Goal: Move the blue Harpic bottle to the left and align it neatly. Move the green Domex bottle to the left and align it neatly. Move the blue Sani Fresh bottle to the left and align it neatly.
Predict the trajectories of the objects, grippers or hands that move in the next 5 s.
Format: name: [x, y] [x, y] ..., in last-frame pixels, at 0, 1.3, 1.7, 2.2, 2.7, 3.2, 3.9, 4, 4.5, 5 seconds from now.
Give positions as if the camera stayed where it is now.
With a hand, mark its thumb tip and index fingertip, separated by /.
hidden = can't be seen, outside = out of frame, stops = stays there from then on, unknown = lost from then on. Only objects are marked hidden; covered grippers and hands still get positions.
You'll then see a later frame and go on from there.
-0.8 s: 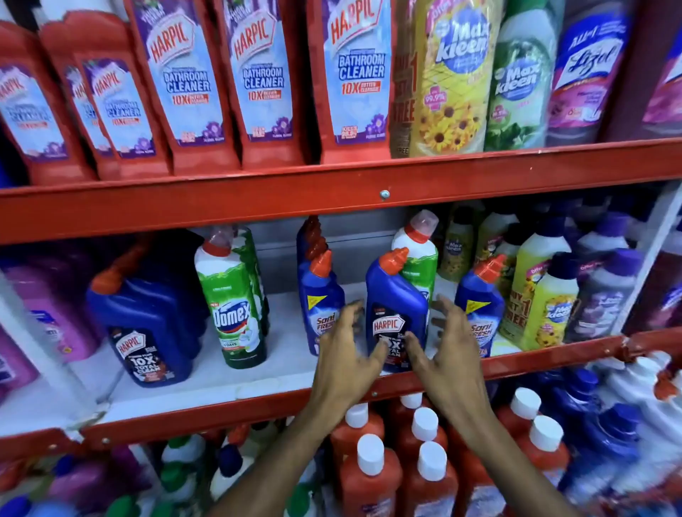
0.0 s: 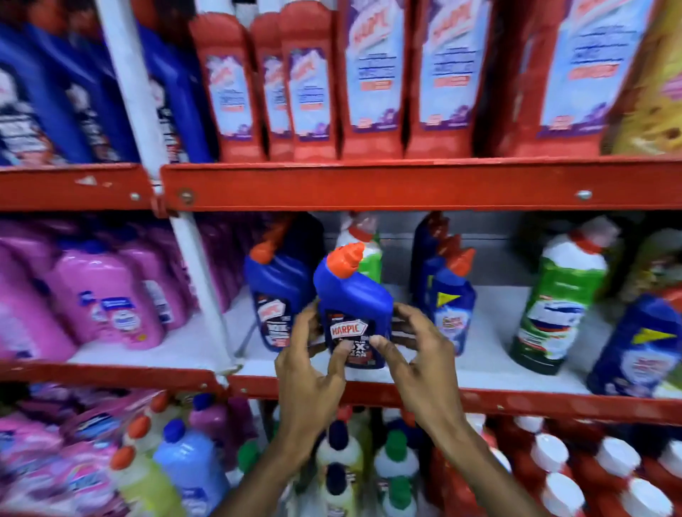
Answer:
blue Harpic bottle: [354, 311] [250, 324] stops
green Domex bottle: [558, 302] [558, 302] [558, 302] [534, 292] [345, 300] [337, 304] stops
blue Sani Fresh bottle: [643, 349] [643, 349] [643, 349] [643, 349] [643, 349] [643, 349] [643, 349] [643, 349] [583, 324] [443, 325]
left hand: [347, 341]/[325, 297] [402, 362]/[403, 310] [495, 336]/[482, 293] [501, 341]/[494, 302] [344, 347]/[333, 307] [327, 347]/[302, 309] [532, 384]/[520, 325] [568, 378]/[546, 323] [553, 348]/[547, 326] [426, 350]/[419, 327]
right hand: [373, 334]/[384, 303] [459, 348]/[488, 304] [525, 343]/[553, 312] [533, 341]/[541, 310] [367, 341]/[367, 313] [364, 347]/[375, 307] [584, 380]/[634, 333] [605, 376]/[660, 339] [577, 360]/[581, 328] [447, 356]/[445, 325]

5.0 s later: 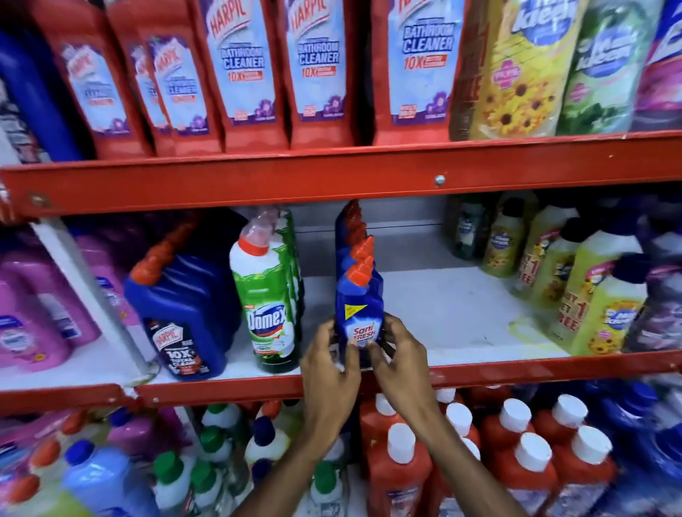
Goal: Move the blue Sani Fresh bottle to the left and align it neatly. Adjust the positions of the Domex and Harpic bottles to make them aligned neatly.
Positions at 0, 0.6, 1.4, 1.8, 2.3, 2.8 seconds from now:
left hand: [350, 340]/[343, 319] [342, 345]/[332, 305] [265, 344]/[241, 312] [262, 348]/[261, 314] [145, 358]/[137, 332] [155, 349]/[142, 321]
right hand: [371, 345]/[368, 315] [366, 345]/[366, 307] [289, 340]/[305, 307] [281, 335]/[284, 319] [217, 353]/[213, 327] [181, 349]/[199, 321]

